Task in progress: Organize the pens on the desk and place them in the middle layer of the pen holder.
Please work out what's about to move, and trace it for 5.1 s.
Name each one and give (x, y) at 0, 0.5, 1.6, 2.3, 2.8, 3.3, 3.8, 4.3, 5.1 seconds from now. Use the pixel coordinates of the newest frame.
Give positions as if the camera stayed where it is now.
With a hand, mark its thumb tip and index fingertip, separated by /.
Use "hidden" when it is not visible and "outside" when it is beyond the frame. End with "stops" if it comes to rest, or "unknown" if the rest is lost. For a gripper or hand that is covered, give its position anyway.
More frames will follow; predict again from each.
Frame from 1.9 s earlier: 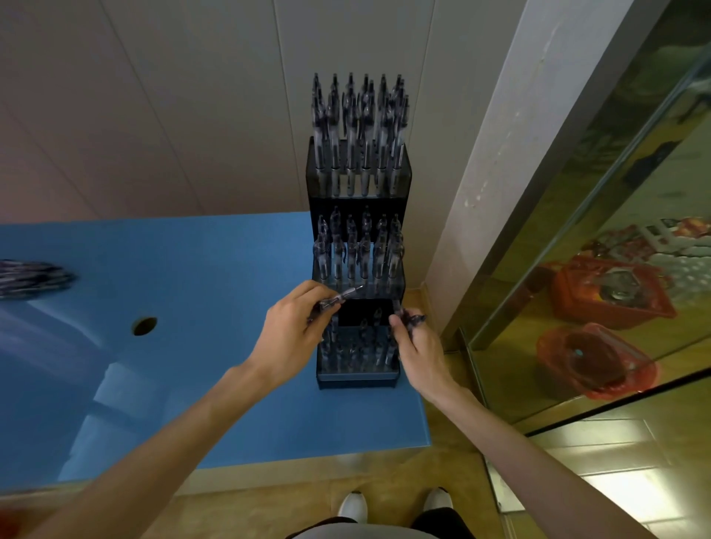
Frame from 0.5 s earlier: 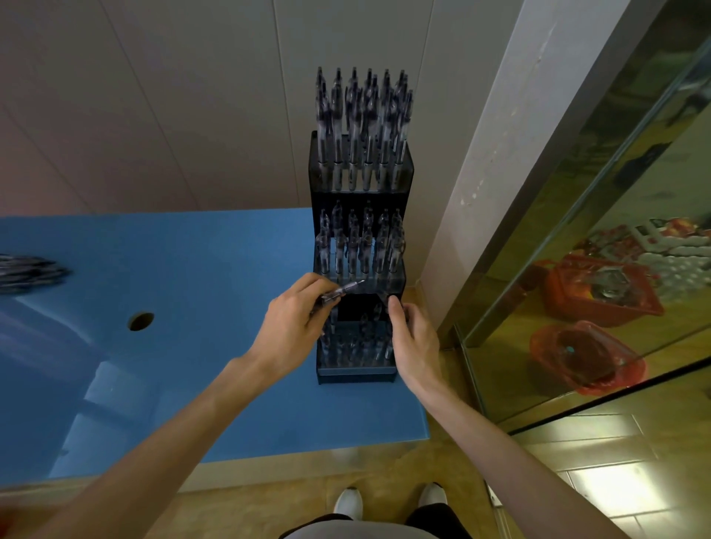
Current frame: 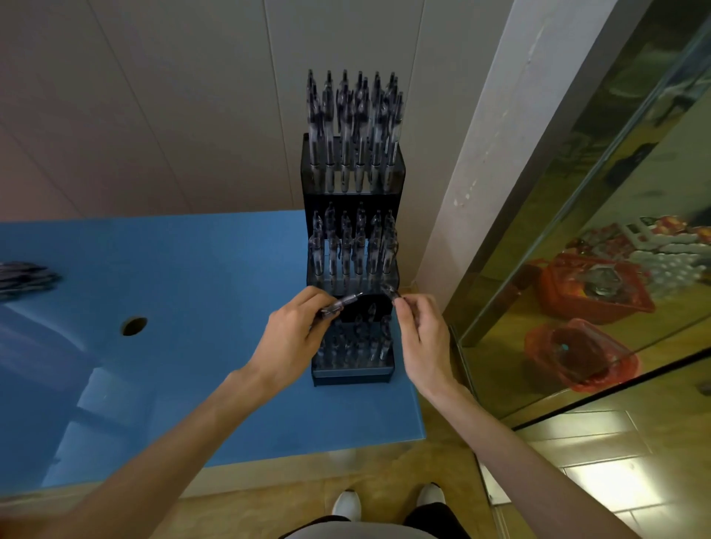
small bunch of black gel pens: (337, 306) (351, 302) (287, 286) (296, 281) (315, 281) (314, 304) (314, 305) (317, 310) (312, 301)
small bunch of black gel pens: (391, 293) (405, 286) (391, 294) (389, 310) (403, 301) (419, 303) (434, 326) (420, 331) (417, 342)
left hand: (331, 312)/(335, 309) (348, 305)/(352, 304) (296, 286)/(302, 268) (305, 283)/(310, 278) (321, 279)/(314, 271) (327, 295)/(321, 294) (326, 301)/(323, 299) (327, 308)/(322, 309) (330, 295)/(324, 293)
right hand: (401, 300)/(395, 303) (403, 293)/(396, 292) (382, 293)/(385, 293) (375, 311)/(375, 303) (399, 292)/(393, 290) (421, 275)/(421, 262) (432, 295)/(429, 286) (418, 308)/(418, 295) (410, 328)/(410, 316)

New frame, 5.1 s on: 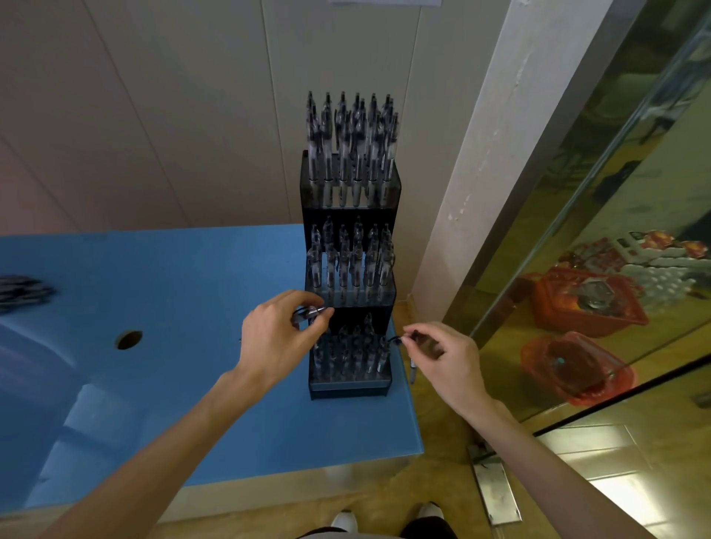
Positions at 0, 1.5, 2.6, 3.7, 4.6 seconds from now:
small bunch of black gel pens: (310, 313) (340, 273) (329, 318) (327, 340) hidden
small bunch of black gel pens: (414, 353) (404, 314) (383, 325) (388, 327) hidden
left hand: (328, 307)/(322, 305) (327, 277)/(345, 265) (334, 321)/(336, 303) (329, 331)/(333, 330) (338, 381)/(336, 329)
right hand: (407, 340)/(407, 328) (411, 300)/(407, 286) (379, 317)/(381, 308) (387, 317)/(385, 311) (368, 367)/(363, 318)

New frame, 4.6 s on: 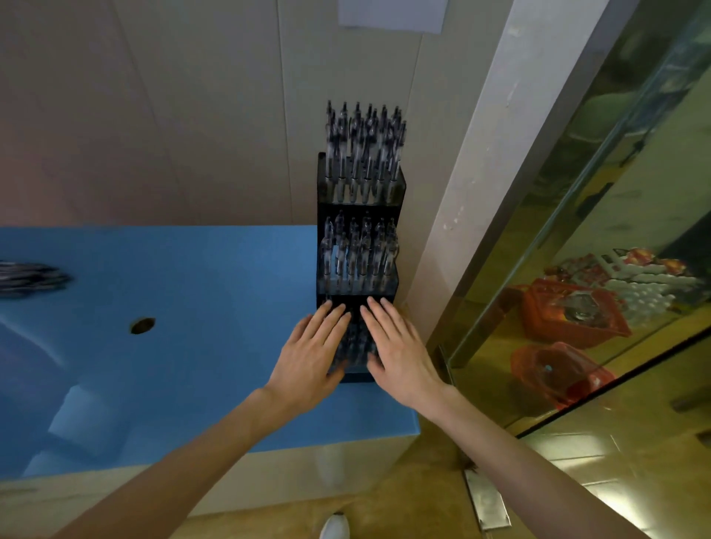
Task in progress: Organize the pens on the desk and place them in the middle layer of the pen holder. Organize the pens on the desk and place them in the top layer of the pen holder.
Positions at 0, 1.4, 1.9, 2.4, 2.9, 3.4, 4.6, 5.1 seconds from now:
bunch of black and clear pens: hidden hidden hidden hidden hidden hidden outside (13, 280)
left hand: (344, 362)/(343, 314) outside outside outside outside outside outside/(1, 269) outside
right hand: (371, 349)/(368, 304) (38, 398)/(33, 362) outside (10, 288)/(16, 284) (3, 298)/(8, 294) outside/(0, 300) outside/(12, 312) outside/(12, 313)

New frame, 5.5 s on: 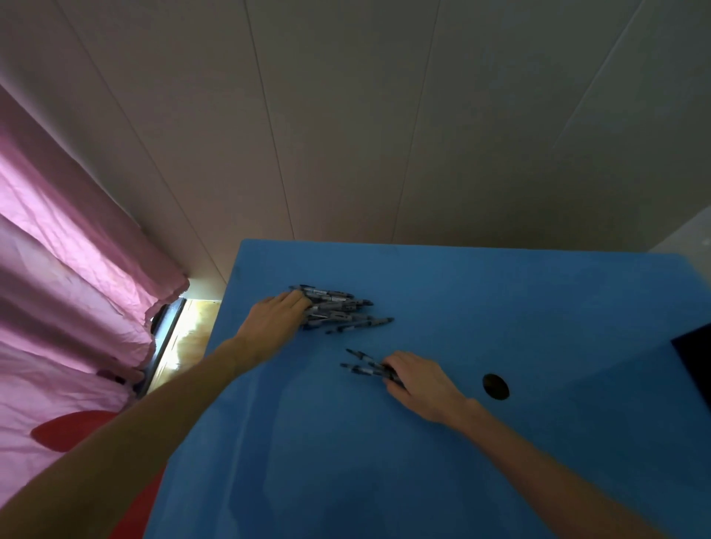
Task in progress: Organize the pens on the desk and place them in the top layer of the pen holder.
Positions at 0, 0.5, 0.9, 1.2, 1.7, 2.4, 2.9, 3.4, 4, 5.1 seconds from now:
bunch of black and clear pens: (375, 368) (393, 367) (397, 374) (387, 372) (390, 380) (402, 392) (403, 395) (396, 378) (545, 503) outside
bunch of black and clear pens: (314, 316) (315, 390) (324, 396) (322, 392) (326, 391) (334, 391) (332, 392) (325, 391) (418, 450) outside
left hand: (294, 320)/(300, 314) (271, 388)/(287, 375) (293, 393)/(307, 377) (303, 398)/(309, 355) (324, 390)/(302, 357) (340, 375)/(294, 347) (334, 386)/(309, 355) (331, 398)/(324, 400) (426, 431)/(437, 443) outside
right hand: (385, 376)/(384, 372) (404, 379)/(406, 366) (409, 391)/(413, 373) (383, 380)/(395, 364) (385, 387)/(407, 377) (382, 384)/(415, 385) (397, 406)/(424, 398) (400, 386)/(413, 395) (542, 478)/(535, 491) outside

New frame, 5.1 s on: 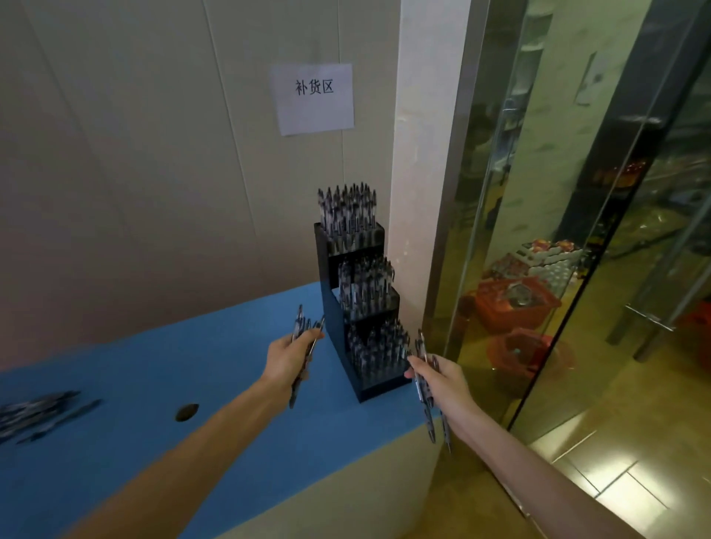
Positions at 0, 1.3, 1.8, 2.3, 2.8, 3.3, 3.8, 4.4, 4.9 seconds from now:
bunch of black and clear pens: (425, 383) (364, 235) (365, 242) (360, 247) (383, 232) (393, 226) (394, 212) (375, 148) (357, 161)
bunch of black and clear pens: (302, 340) (329, 239) (341, 256) (343, 254) (349, 258) (350, 251) (318, 210) (310, 152) (316, 149)
left hand: (319, 335)/(315, 344) (343, 247)/(341, 245) (351, 259)/(345, 265) (352, 259)/(344, 263) (352, 261)/(346, 269) (357, 248)/(346, 263) (322, 196)/(331, 205) (316, 149)/(319, 159) (321, 148)/(325, 151)
right hand: (413, 355)/(407, 370) (357, 242)/(358, 236) (359, 247)/(359, 242) (352, 249)/(353, 248) (377, 226)/(374, 238) (387, 218)/(380, 226) (391, 192)/(386, 199) (370, 136)/(372, 133) (340, 165)/(342, 160)

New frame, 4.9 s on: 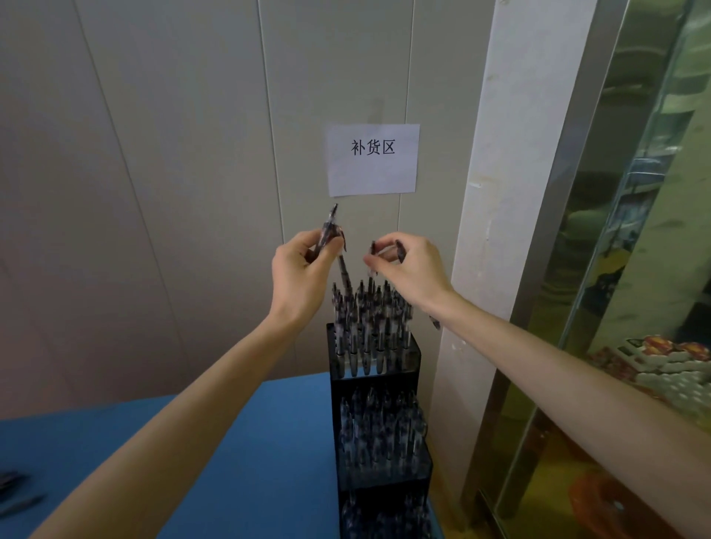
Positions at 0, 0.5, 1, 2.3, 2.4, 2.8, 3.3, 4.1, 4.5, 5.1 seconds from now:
bunch of black and clear pens: (390, 253) (390, 263) (390, 264) (425, 280) (416, 269) (423, 270) (413, 347) (400, 379) (403, 382) (392, 395)
bunch of black and clear pens: (329, 237) (340, 274) (342, 279) (313, 245) (309, 242) (322, 259) (333, 326) (337, 379) (338, 390) (339, 403)
left hand: (335, 237)/(341, 240) (356, 278)/(355, 285) (348, 287)/(339, 297) (332, 231)/(326, 264) (331, 229)/(327, 259) (324, 258)/(346, 269) (339, 328)/(342, 299) (339, 386)/(334, 367) (339, 392)/(333, 379) (339, 400)/(336, 397)
right hand: (364, 258)/(370, 250) (367, 268)/(369, 266) (367, 268)/(369, 271) (428, 244)/(414, 252) (427, 236)/(415, 241) (431, 236)/(425, 235) (419, 323)/(417, 309) (399, 373)/(398, 356) (403, 376)/(403, 362) (388, 374)/(397, 394)

